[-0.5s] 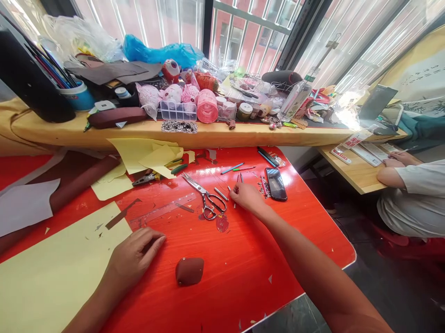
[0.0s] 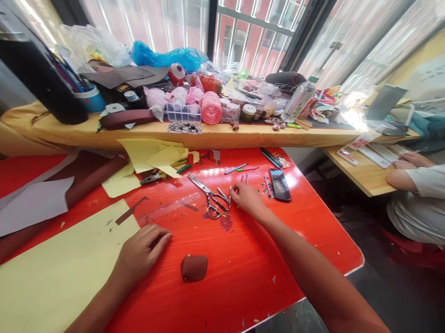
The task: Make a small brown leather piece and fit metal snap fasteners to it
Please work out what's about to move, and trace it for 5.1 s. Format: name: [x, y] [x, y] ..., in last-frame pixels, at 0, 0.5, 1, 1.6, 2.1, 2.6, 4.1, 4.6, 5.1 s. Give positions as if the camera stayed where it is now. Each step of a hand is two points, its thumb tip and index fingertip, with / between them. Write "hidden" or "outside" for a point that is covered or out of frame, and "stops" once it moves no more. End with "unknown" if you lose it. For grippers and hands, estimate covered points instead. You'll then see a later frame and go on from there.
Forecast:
large yellow paper sheet: [63, 268] [63, 268] [82, 271] [98, 260] [118, 254] stops
yellow and green handled pliers: [165, 173] [165, 173] [165, 173] [165, 173] [165, 173] [165, 173] [155, 150] [117, 123] [170, 164]
bunch of yellow paper scraps: [147, 159] [147, 159] [147, 159] [147, 159] [147, 159] [165, 153] [169, 157] [155, 160] [160, 166]
tiny brass snap fastener part: [232, 188] [223, 213] [224, 210] [222, 212] [224, 211] hidden hidden hidden hidden
left hand: [171, 233]/[170, 238] [158, 229]/[162, 232] [137, 227]/[130, 210] [123, 248]/[120, 223] [154, 189]/[157, 179] [159, 152]/[158, 158] [161, 162]/[156, 149] [123, 138]/[110, 114] [164, 172]/[168, 156]
right hand: [234, 191]/[235, 194] [221, 214]/[224, 220] stops

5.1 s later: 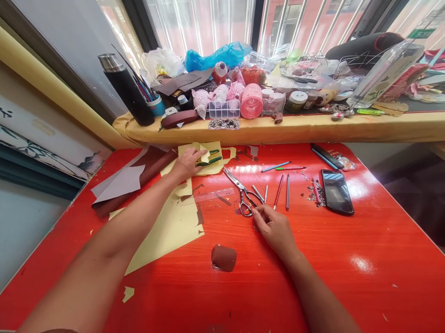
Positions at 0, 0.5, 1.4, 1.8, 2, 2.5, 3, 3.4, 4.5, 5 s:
bunch of yellow paper scraps: [198, 159] [197, 159] [203, 153] [199, 146] [199, 146] [204, 154] [203, 155] [204, 155] [196, 160] [196, 160]
left hand: [201, 165]/[206, 151] [209, 173]/[209, 157] [207, 159]/[202, 162] [200, 148]/[197, 154] [199, 148]/[198, 153] [205, 157]/[199, 162] [209, 166]/[202, 156] [207, 162]/[200, 160] [186, 184]/[184, 168] [183, 190]/[186, 179]
right hand: [253, 210]/[254, 218] [272, 202]/[269, 208] [257, 211]/[256, 218] [258, 210]/[258, 219] [258, 210]/[257, 218] [257, 210]/[256, 218] stops

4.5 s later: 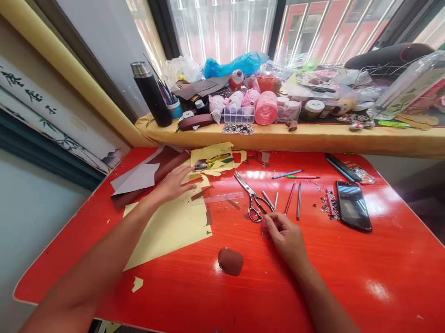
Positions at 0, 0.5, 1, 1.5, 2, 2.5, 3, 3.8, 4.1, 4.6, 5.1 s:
small rounded brown leather piece: [231, 262] [231, 262] [231, 262] [233, 257] [221, 230] [236, 259] [250, 252] [244, 250] stops
large yellow paper sheet: [168, 224] [168, 224] [168, 224] [168, 224] [168, 224] [168, 224] [168, 224] [164, 219] [165, 219] [163, 210] [154, 197]
left hand: [197, 185]/[196, 168] [193, 189]/[197, 179] [210, 216]/[213, 207] [230, 263]/[236, 257] [224, 236]/[228, 228] [235, 259]/[239, 256] [252, 260]/[253, 245] [191, 254]/[194, 226] [189, 247]/[192, 225] [182, 220]/[180, 225] unknown

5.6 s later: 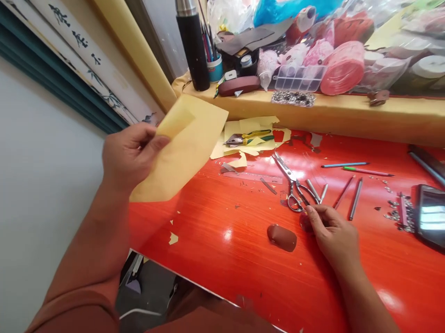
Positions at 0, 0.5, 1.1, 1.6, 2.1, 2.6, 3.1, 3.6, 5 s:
large yellow paper sheet: [181, 148] [204, 132] [196, 187] [199, 199] [200, 203] [174, 207] [203, 217] stops
folded brown leather sheet with grey backing: [180, 141] [180, 141] [180, 141] [180, 141] [180, 141] [180, 141] [180, 141] [181, 135] [133, 93]
left hand: [168, 140]/[163, 145] [183, 158]/[180, 158] [213, 213]/[210, 212] [214, 214]/[211, 208] [206, 181]/[206, 173] [185, 184]/[173, 184] [175, 161]/[175, 155] [171, 146]/[172, 143] [115, 71]/[120, 58]

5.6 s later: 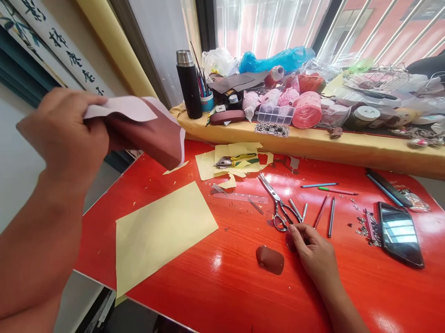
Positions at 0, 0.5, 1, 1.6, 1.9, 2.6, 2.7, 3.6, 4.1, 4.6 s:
folded brown leather sheet with grey backing: [143, 125] [163, 217] [165, 210] [186, 199] stops
yellow and green handled pliers: [236, 160] [236, 160] [236, 160] [243, 158] [244, 158] [244, 155] [242, 147] [208, 158] hidden hidden
irregular brown leather scrap: hidden hidden hidden hidden hidden hidden hidden [221, 162] [224, 159] [215, 155]
left hand: [98, 126]/[109, 102] [161, 207]/[166, 193] [185, 203]/[190, 190] [238, 165]/[238, 159] [242, 165]/[237, 158] [240, 163]/[238, 156] [239, 157]/[236, 149] [206, 164]/[203, 158] [222, 162]/[222, 163] [222, 149]/[216, 154]

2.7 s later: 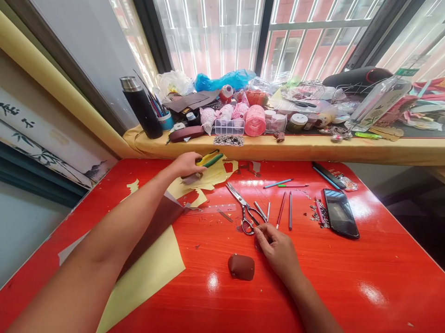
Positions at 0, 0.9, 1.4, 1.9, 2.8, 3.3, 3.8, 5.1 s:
yellow and green handled pliers: [207, 160] [175, 175] hidden hidden [173, 176] [172, 178] hidden [263, 167]
irregular brown leather scrap: hidden [191, 177] [194, 174] [182, 172] [191, 176] stops
left hand: [205, 170]/[203, 162] [174, 182]/[171, 176] [190, 177]/[191, 178] [186, 166]/[182, 171] [172, 181]/[168, 170] [163, 183]/[161, 182] unknown
right hand: [255, 229]/[257, 239] [254, 230]/[256, 238] [254, 230]/[256, 238] [254, 230]/[256, 237] [256, 229]/[255, 236] [256, 230]/[256, 236] [256, 230]/[255, 235] [274, 232]/[268, 238]

